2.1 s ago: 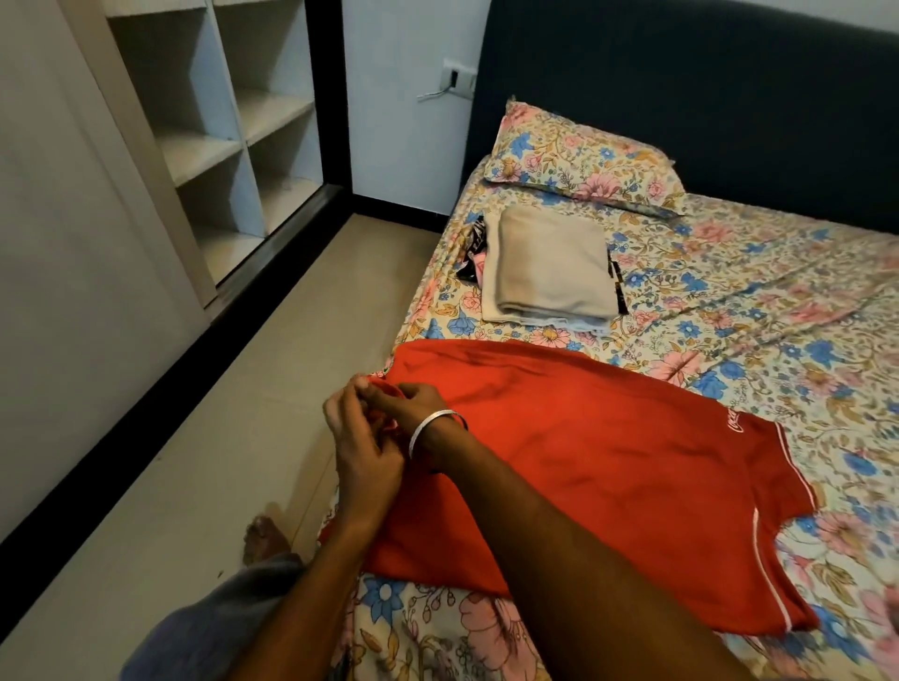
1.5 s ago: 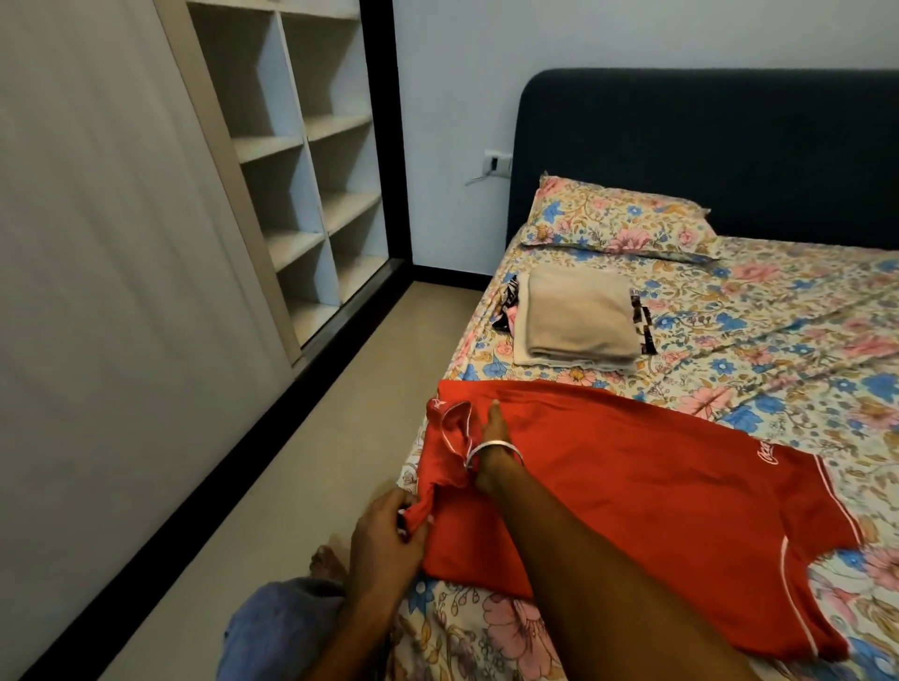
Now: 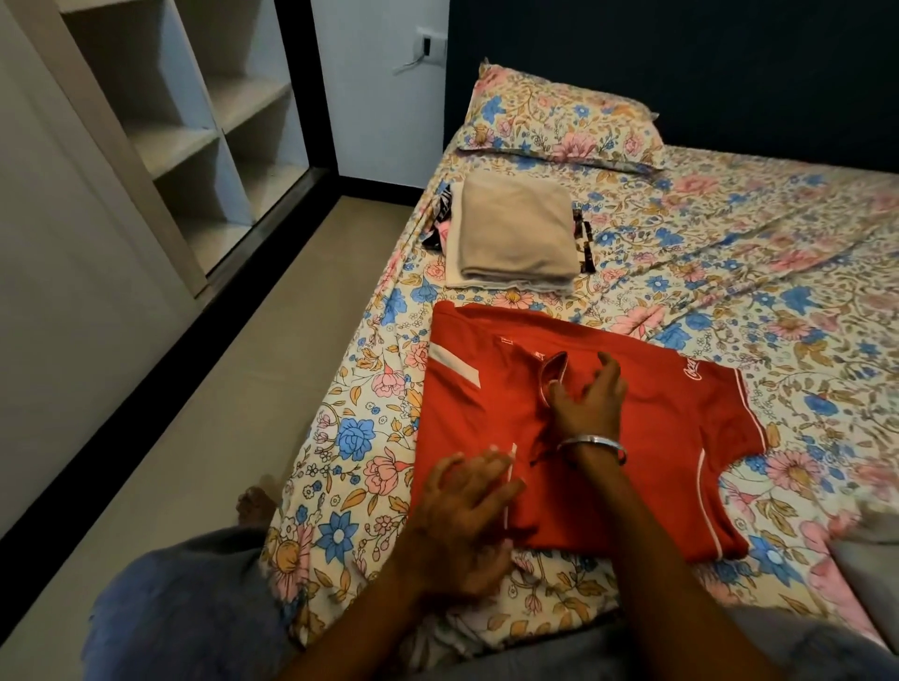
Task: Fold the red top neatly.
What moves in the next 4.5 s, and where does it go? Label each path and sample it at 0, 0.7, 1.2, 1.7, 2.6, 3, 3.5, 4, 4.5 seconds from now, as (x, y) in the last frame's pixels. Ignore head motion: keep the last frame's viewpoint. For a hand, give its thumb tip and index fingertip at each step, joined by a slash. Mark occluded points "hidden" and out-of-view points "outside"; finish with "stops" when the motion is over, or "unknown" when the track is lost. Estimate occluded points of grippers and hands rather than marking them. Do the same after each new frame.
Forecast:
red polo shirt: (562, 435) (554, 424) (527, 414) (516, 400) (496, 426) (498, 425) (505, 426) (501, 418) (501, 430)
left hand: (514, 534)/(518, 469) (499, 532)/(507, 490) (774, 445)/(763, 422) (743, 396)/(736, 395) (483, 404)/(480, 376) (485, 368)/(477, 353) (491, 406)/(472, 356) (468, 563)/(491, 471) (459, 542)/(502, 497)
right hand: (551, 381)/(596, 359) (581, 443)/(628, 385) (709, 501)/(738, 489) (703, 468)/(704, 467) (544, 498)/(547, 461) (532, 539)/(519, 497) (561, 534)/(535, 531) (584, 553)/(560, 469) (564, 549)/(557, 532)

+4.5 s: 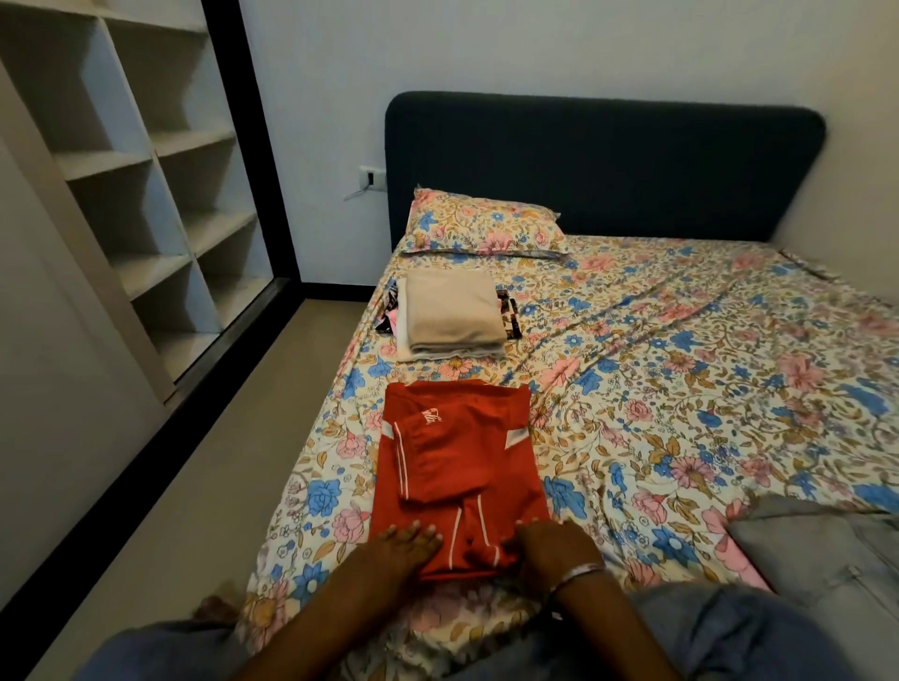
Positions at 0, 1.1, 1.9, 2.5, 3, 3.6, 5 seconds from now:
red polo shirt: (457, 477) (460, 520) (451, 506) (437, 478) (437, 478) (437, 478) (457, 530)
grey denim shorts: (829, 576) (829, 576) (829, 576) (829, 576) outside (667, 434) (648, 458)
left hand: (420, 569)/(452, 521) (491, 498)/(475, 461) (474, 506)/(464, 476) (795, 532)/(765, 484) (849, 581)/(772, 528) (624, 372)/(596, 331) (453, 443)/(452, 432)
right hand: (509, 559)/(504, 549) (492, 477)/(504, 470) (494, 485)/(501, 480) outside outside (706, 458)/(728, 485) (473, 462)/(488, 437)

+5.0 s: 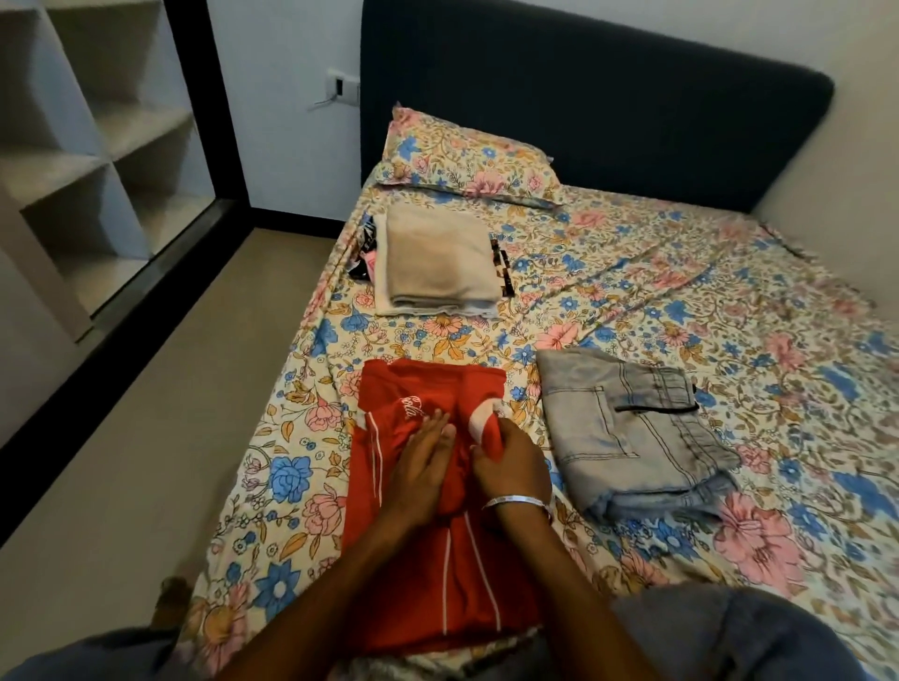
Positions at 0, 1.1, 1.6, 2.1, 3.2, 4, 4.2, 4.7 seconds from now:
red polo shirt: (438, 506) (491, 418) (655, 427) (632, 425) (585, 486) (583, 486) (582, 479) (588, 473)
left hand: (454, 425)/(448, 408) (540, 349)/(529, 335) (643, 379)/(626, 380) (636, 401)/(626, 394) (596, 373)/(625, 357) (604, 360)/(576, 355) (601, 361)/(591, 356) (588, 360)/(543, 322)
right hand: (472, 445)/(489, 414) (690, 400)/(608, 365) (746, 370)/(707, 374) (719, 399)/(718, 390) (635, 388)/(620, 350) (667, 374)/(699, 385) (677, 368)/(690, 372) (680, 363)/(706, 372)

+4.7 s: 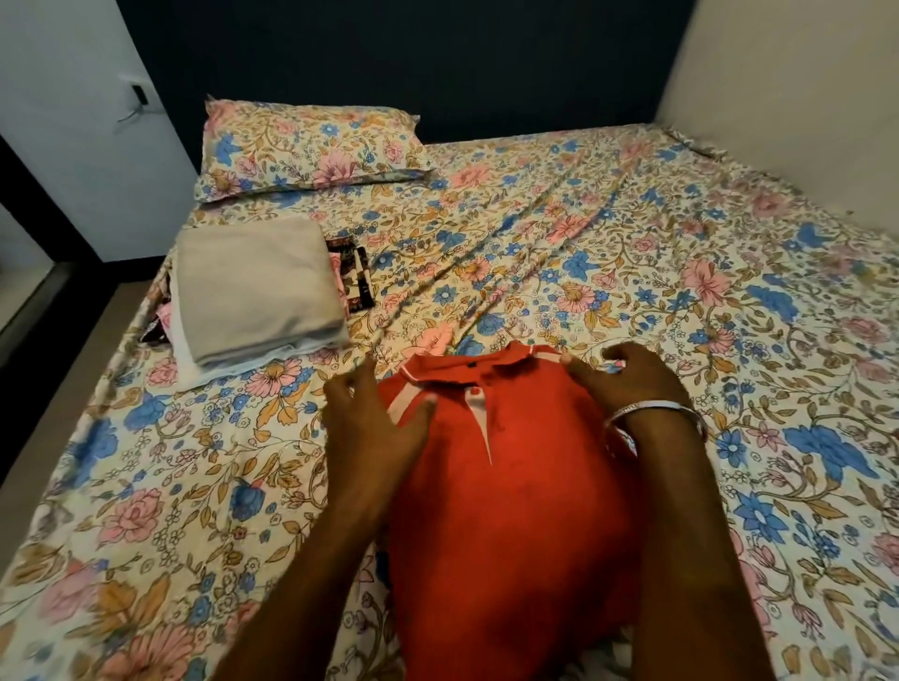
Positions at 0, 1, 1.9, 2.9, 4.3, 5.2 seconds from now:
red polo shirt: (506, 506) (505, 512) (281, 517) (231, 460) outside outside
left hand: (434, 394)/(369, 354) (443, 441)/(396, 439) (165, 497)/(209, 516) (208, 421)/(177, 412) outside unknown
right hand: (559, 359)/(603, 353) (555, 416)/(548, 425) (348, 442)/(368, 465) (245, 390)/(299, 402) outside/(50, 260) outside

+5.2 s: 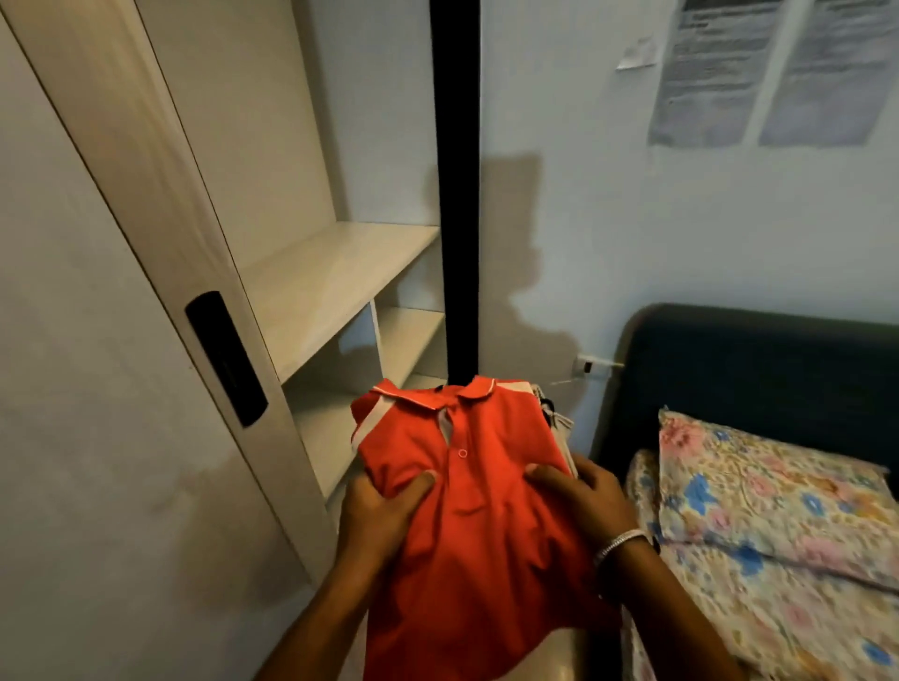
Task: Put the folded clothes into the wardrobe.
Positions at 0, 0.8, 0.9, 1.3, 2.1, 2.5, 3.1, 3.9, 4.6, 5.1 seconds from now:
red polo shirt: (471, 527) (451, 271) (432, 252) (403, 209) (374, 231) stops
left hand: (443, 466)/(386, 454) (440, 249)/(380, 274) (419, 232)/(368, 262) (386, 187)/(351, 209) (364, 221)/(339, 238) (365, 210)/(334, 197) (377, 224)/(348, 222) (507, 254)/(505, 246) (780, 501)/(793, 495) (797, 664)/(810, 669)
right hand: (525, 474)/(533, 463) (472, 244)/(463, 251) (453, 233)/(448, 237) (412, 189)/(409, 197) (382, 210)/(378, 204) (373, 199)/(370, 194) (367, 215)/(361, 208) (531, 278)/(541, 263) (787, 551)/(834, 549) outside

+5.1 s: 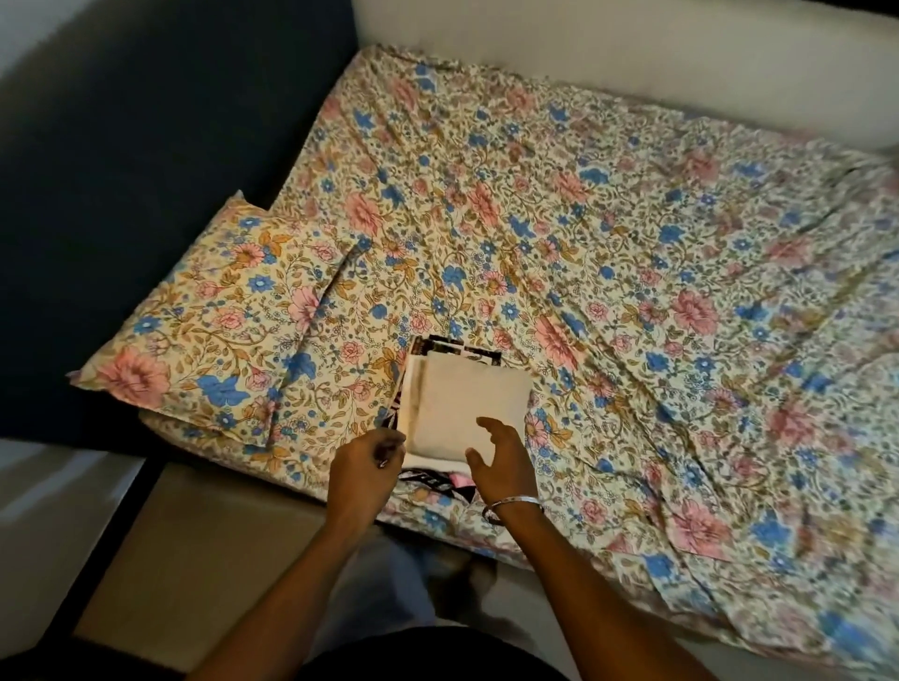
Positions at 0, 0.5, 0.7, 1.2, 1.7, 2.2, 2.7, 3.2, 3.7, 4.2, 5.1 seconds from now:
beige and white folded clothes: (468, 407) (468, 407) (468, 407) (464, 408) (455, 389) (475, 386) (406, 331) outside hidden hidden hidden
left hand: (401, 452)/(405, 443) (425, 423)/(405, 410) (436, 415)/(412, 421) (442, 414)/(413, 411) (451, 421)/(432, 415) (466, 412)/(454, 398) (387, 361)/(359, 328) outside unknown
right hand: (469, 453)/(476, 422) (482, 421)/(490, 404) (484, 417)/(492, 405) (490, 419)/(522, 419) (455, 432)/(471, 415) (479, 404)/(488, 388) (428, 350)/(429, 327) outside unknown

